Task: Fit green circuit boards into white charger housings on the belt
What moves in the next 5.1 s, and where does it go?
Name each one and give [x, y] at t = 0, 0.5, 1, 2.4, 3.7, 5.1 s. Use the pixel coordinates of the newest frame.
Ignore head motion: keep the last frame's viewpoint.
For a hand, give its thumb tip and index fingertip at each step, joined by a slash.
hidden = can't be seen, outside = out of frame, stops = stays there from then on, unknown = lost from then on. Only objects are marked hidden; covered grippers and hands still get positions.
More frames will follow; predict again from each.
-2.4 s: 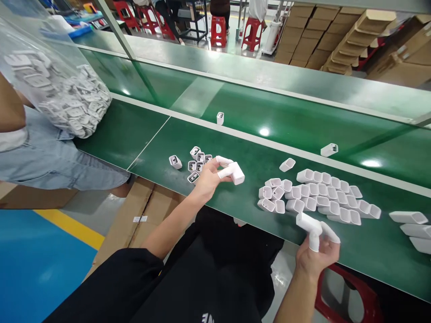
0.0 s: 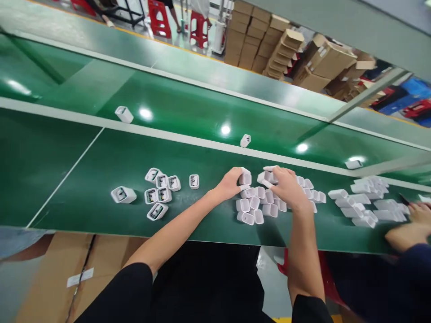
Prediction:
white charger housing: [194, 181] [198, 181] [241, 196] [198, 218] [202, 247] [203, 243]
green circuit board: hidden hidden hidden [208, 217] [227, 254] [219, 251]
right hand: [268, 178]/[266, 172] [195, 192]/[193, 187] [221, 201]/[242, 187] [205, 227]/[210, 211] [226, 281]/[237, 243] [214, 277]/[228, 241]

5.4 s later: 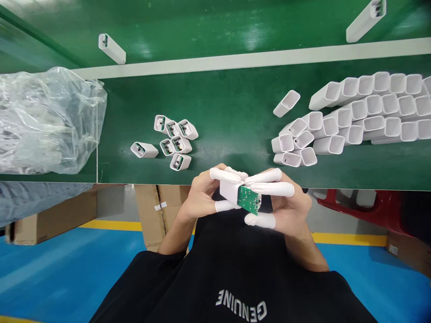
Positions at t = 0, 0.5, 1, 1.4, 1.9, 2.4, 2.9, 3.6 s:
white charger housing: [231, 190] [231, 181] [230, 180] [233, 174] [235, 170] [241, 172] [225, 176] [208, 141]
green circuit board: [248, 199] [236, 175] hidden hidden hidden hidden hidden hidden
left hand: [241, 208]/[238, 181] [241, 196]/[231, 167] [231, 196]/[225, 170] [235, 181]/[232, 175] [241, 183]/[232, 167] [247, 185]/[233, 173] [235, 182]/[229, 161] [212, 150]/[199, 136]
right hand: [243, 219]/[254, 188] [234, 201]/[242, 178] [233, 195]/[234, 166] [238, 181]/[235, 162] [241, 181]/[233, 160] [245, 181]/[246, 171] [223, 195]/[233, 176] [233, 188]/[227, 173]

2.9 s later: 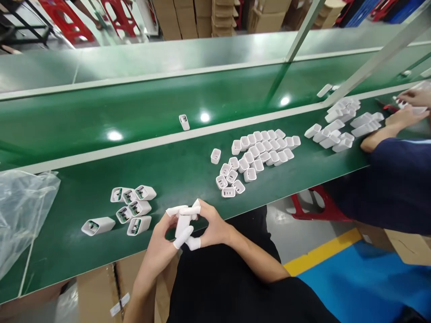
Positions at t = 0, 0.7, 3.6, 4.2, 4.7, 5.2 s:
white charger housing: [184, 224] [165, 197] stops
left hand: [191, 227]/[185, 209] [168, 204]/[154, 196] unknown
right hand: [183, 244]/[189, 221] [190, 232]/[182, 220] [167, 256]/[156, 272] outside [125, 316]/[86, 318] outside/[119, 302]

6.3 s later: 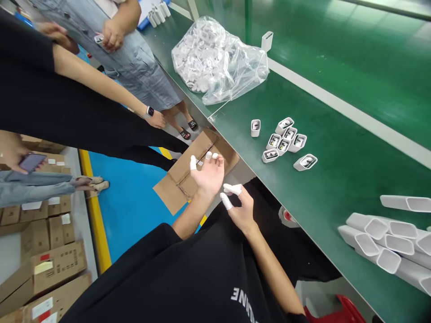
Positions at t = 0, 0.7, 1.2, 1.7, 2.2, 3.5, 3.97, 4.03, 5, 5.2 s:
left hand: [192, 156]/[207, 154] [184, 157]/[203, 157] [186, 161]/[201, 160] [186, 161]/[199, 161] [255, 123]/[250, 134] outside unknown
right hand: [225, 193]/[224, 194] [223, 191]/[221, 189] [224, 186]/[229, 197] [224, 186]/[225, 176] [253, 212]/[251, 209] outside unknown

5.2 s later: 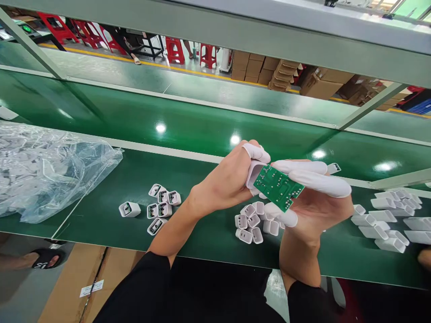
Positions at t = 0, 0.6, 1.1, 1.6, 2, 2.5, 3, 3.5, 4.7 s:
white charger housing: [255, 176] [253, 176] [255, 176] [251, 161] [260, 172] [277, 171] [273, 165] [263, 164] [232, 153]
green circuit board: [278, 187] [267, 187] [266, 184] [254, 160] [274, 158] hidden hidden hidden hidden
left hand: [276, 191]/[268, 166] [268, 182]/[266, 166] [265, 180]/[267, 171] [274, 176]/[260, 154] [267, 210]/[274, 148] [279, 204]/[273, 164] [286, 188]/[268, 164] [268, 184]/[255, 162] [233, 156]/[230, 149]
right hand: [258, 208]/[291, 178] [250, 207]/[282, 177] [252, 197]/[276, 173] [257, 187]/[268, 159] [260, 184]/[282, 158] [309, 195]/[284, 163] [306, 162]/[278, 159] [292, 161]/[275, 157] outside/[422, 162]

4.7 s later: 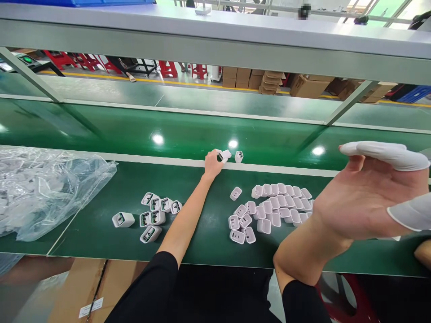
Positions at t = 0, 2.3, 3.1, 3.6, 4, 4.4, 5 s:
white charger housing: [176, 207] [176, 207] [176, 207] [176, 207] [173, 208] [162, 204] [147, 205]
white charger housing: [224, 156] [148, 149] stops
white housing with circuit board: [150, 234] [150, 234] [150, 234] [150, 234] [152, 234] [147, 240] [125, 258]
bunch of white housings with boards: [155, 209] [155, 209] [155, 209] [155, 209] [155, 209] [143, 204] [131, 208]
left hand: [224, 159]/[221, 153] [190, 244]/[191, 238] [202, 237]/[202, 235] [165, 260]/[155, 259] [156, 234]/[146, 237] [154, 236]/[144, 241] [136, 264]/[118, 262]
right hand: outside/[369, 147] outside [210, 205]/[217, 195] [185, 227]/[184, 211] [162, 222]/[171, 196] [154, 215]/[159, 197] [157, 233]/[160, 221]

